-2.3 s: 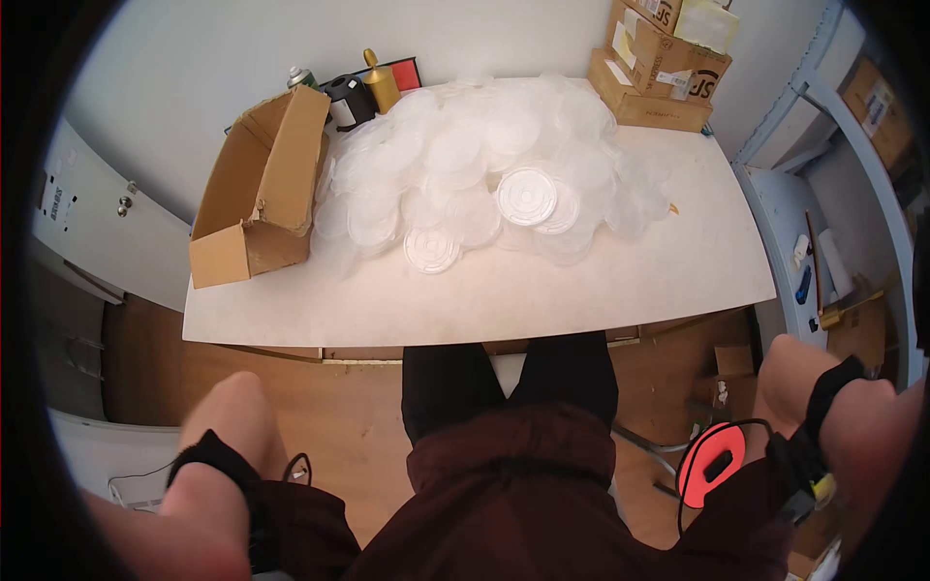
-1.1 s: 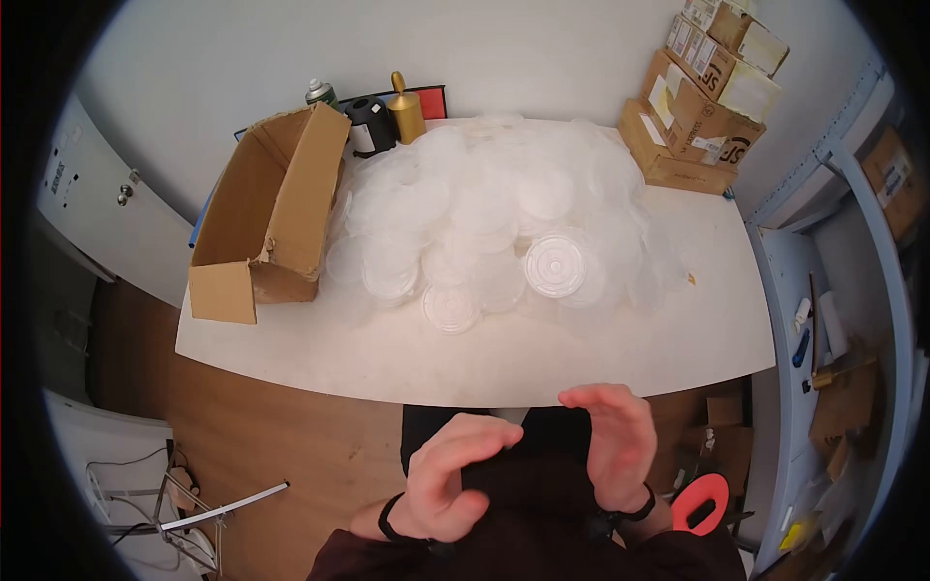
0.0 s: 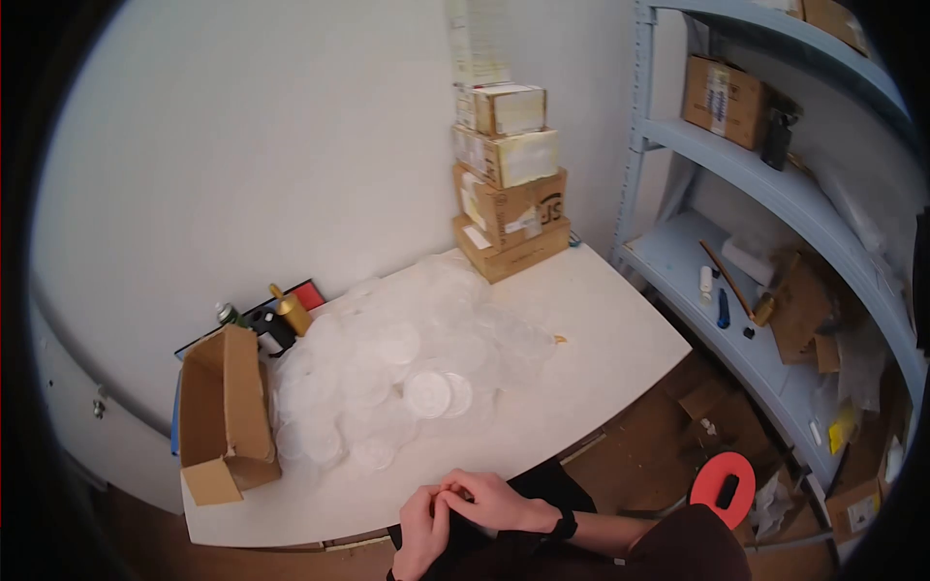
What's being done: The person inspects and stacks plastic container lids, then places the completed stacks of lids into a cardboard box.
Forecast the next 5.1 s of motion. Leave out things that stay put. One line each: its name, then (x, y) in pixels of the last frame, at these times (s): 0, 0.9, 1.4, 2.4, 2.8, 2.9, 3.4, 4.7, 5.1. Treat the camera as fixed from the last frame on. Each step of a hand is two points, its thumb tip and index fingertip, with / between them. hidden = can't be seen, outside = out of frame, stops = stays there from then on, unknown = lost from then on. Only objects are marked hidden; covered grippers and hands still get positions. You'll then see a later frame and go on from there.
stack of clear plastic lids: hidden hidden hidden (321, 348) (323, 348) (332, 350) (355, 359) (290, 347) (291, 348)
clear round plastic lid: (427, 394) (427, 394) (427, 394) (427, 394) (414, 394) (420, 378) (375, 358) hidden hidden
clear round plastic lid: hidden hidden hidden (383, 355) (383, 355) (383, 355) hidden (376, 356) (356, 361)
left hand: (443, 496)/(443, 493) (360, 390)/(349, 348) (350, 347)/(335, 318) (278, 337)/(319, 322) (281, 336)/(322, 321) (292, 336)/(331, 323) (327, 343)/(366, 333) (249, 334)/(288, 315) (253, 334)/(289, 317)
right hand: (443, 497)/(443, 490) (417, 353)/(407, 342) (390, 337)/(390, 331) (422, 402)/(408, 394) (422, 399)/(408, 389) (423, 395)/(407, 376) (380, 389)/(363, 355) (386, 397)/(373, 385) (379, 378)/(374, 373)

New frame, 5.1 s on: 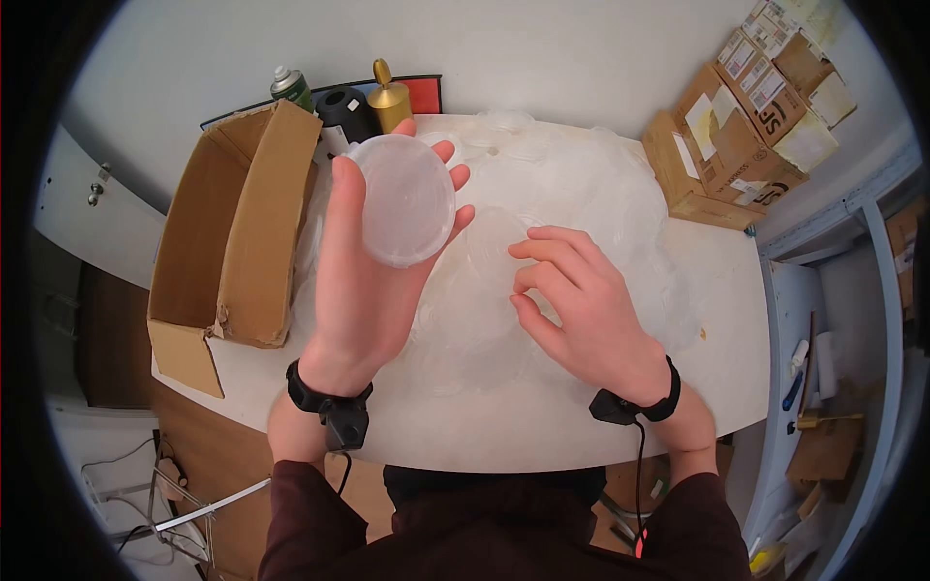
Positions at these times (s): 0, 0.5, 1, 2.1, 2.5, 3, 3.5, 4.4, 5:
stack of clear plastic lids: (401, 199) (486, 269) (473, 242) (452, 504) (471, 520) (416, 499) (419, 496) (447, 502) (448, 512)
clear round plastic lid: (494, 250) (514, 273) hidden hidden hidden hidden hidden hidden hidden
clear round plastic lid: hidden hidden hidden (490, 337) (490, 337) (490, 337) (493, 366) hidden hidden
clear round plastic lid: hidden hidden (558, 348) (558, 348) (558, 348) (558, 348) (558, 348) (557, 353) (490, 501)
left hand: (324, 149)/(413, 129) (475, 294)/(495, 187) (514, 256)/(472, 164) (462, 553)/(443, 434) outside/(452, 460) (412, 523)/(407, 437) (414, 518)/(414, 435) (455, 535)/(434, 439) (462, 557)/(428, 445)
right hand: (527, 302)/(527, 295) (519, 337)/(530, 327) (553, 334)/(560, 310) (490, 524)/(492, 522) (476, 544)/(481, 539) (514, 399)/(508, 396) (515, 415)/(509, 416) (576, 396)/(573, 391) (519, 524)/(522, 519)

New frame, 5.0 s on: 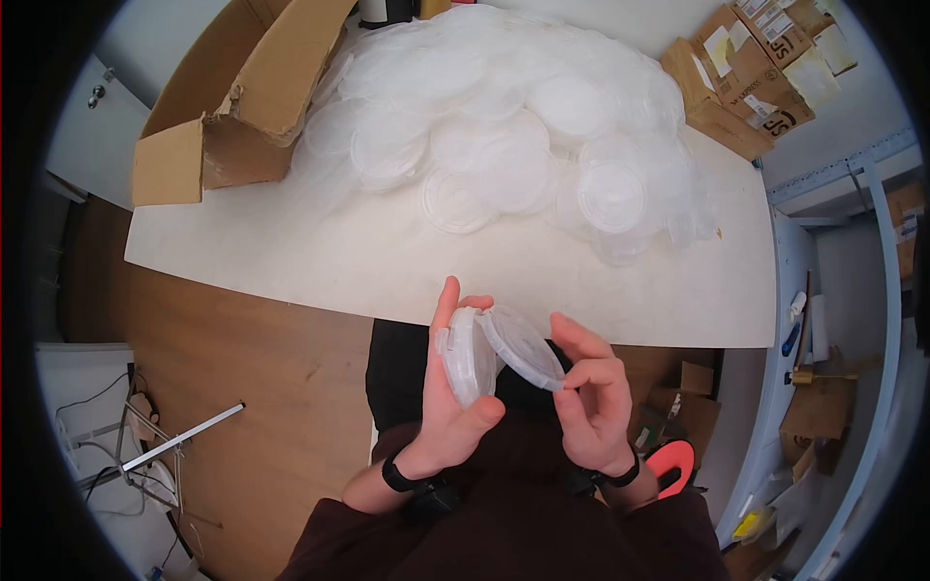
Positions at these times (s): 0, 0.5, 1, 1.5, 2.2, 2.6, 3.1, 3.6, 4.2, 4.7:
stack of clear plastic lids: (466, 356) (491, 384) (504, 386) (513, 408) (518, 406) (518, 402) (525, 398) (524, 397) (517, 395) (474, 382)
left hand: (494, 413)/(441, 278) (535, 477)/(453, 296) (526, 451)/(466, 305) (527, 478)/(506, 335) (525, 468)/(511, 339) (521, 465)/(501, 331) (518, 465)/(505, 337) (518, 462)/(505, 336) (536, 472)/(516, 331) (473, 422)/(469, 305)
right hand: (553, 390)/(558, 380) (494, 433)/(516, 413) (502, 447)/(523, 418) (526, 453)/(542, 435) (532, 444)/(549, 428) (544, 425)/(552, 412) (543, 439)/(522, 424) (545, 429)/(522, 426) (523, 436)/(538, 400) (623, 246)/(627, 225)

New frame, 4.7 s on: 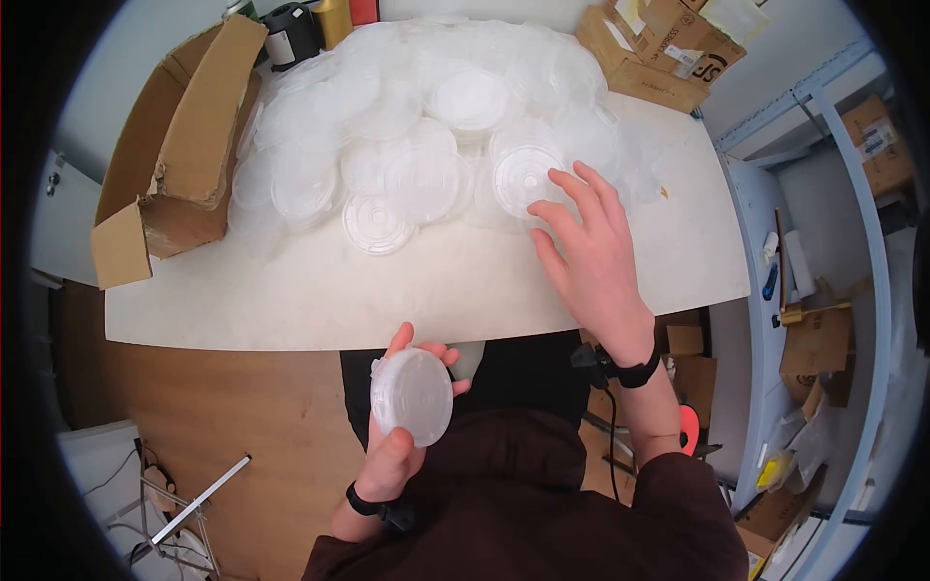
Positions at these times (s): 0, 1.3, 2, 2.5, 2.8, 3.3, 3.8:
stack of clear plastic lids: (413, 397) (382, 377) (393, 374) (383, 376) (372, 375) (363, 374) (336, 376)
left hand: (406, 436)/(404, 322) (361, 396)/(373, 310) (380, 409)/(375, 310) (370, 400)/(369, 311) (355, 396)/(362, 311) (341, 406)/(349, 314) (297, 394)/(326, 314)
right hand: (546, 231)/(543, 209) (456, 231)/(446, 217) (442, 413)/(443, 402) (461, 229)/(456, 222) (458, 248)/(453, 241) (412, 416)/(409, 405) (413, 258)/(399, 249)

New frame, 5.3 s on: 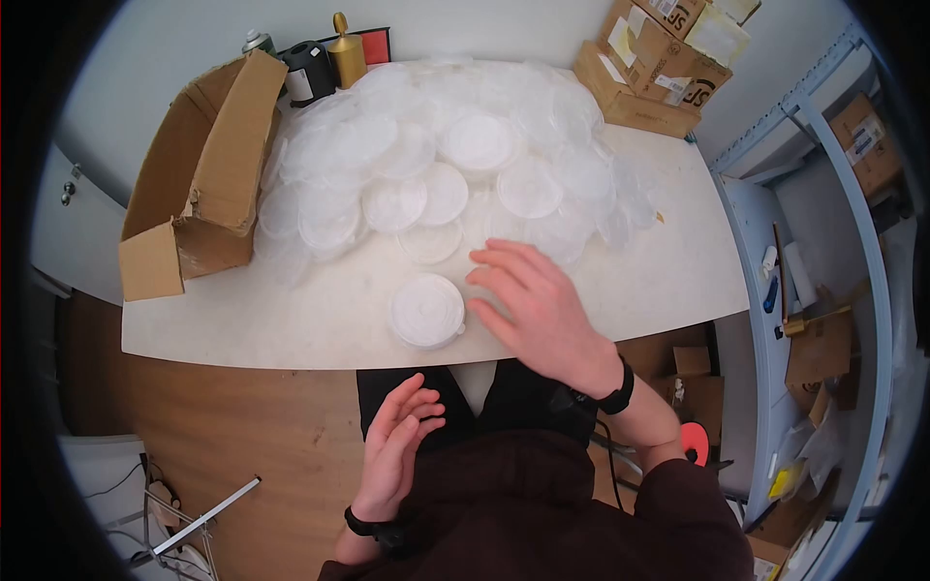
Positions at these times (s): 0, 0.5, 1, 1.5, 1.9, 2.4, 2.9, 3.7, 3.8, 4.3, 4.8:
clear round plastic lid: (529, 189) (523, 197) (552, 180) (425, 299) hidden hidden hidden hidden hidden hidden hidden
clear round plastic lid: hidden hidden (460, 175) (460, 175) (460, 175) (460, 175) (459, 185) (416, 304) (419, 303) hidden hidden
clear round plastic lid: hidden hidden hidden hidden hidden hidden hidden (450, 163) (450, 163) (458, 160) (409, 301)
left hand: (414, 416)/(416, 376) (445, 352)/(386, 278) (438, 338)/(382, 275) (440, 345)/(369, 273) (437, 344)/(369, 273) (431, 344)/(386, 280) (435, 345)/(383, 276) (435, 345)/(376, 271) (444, 345)/(381, 275) (433, 344)/(392, 281) (443, 347)/(374, 274)
right hand: (481, 303)/(480, 284) (539, 223)/(539, 218) (568, 215)/(571, 209) (470, 335)/(467, 327) (448, 339)/(443, 330) (485, 238)/(478, 222) (496, 225)/(487, 213) (452, 340)/(451, 330) (452, 338)/(451, 327) (480, 189)/(476, 177) (461, 330)/(461, 318)

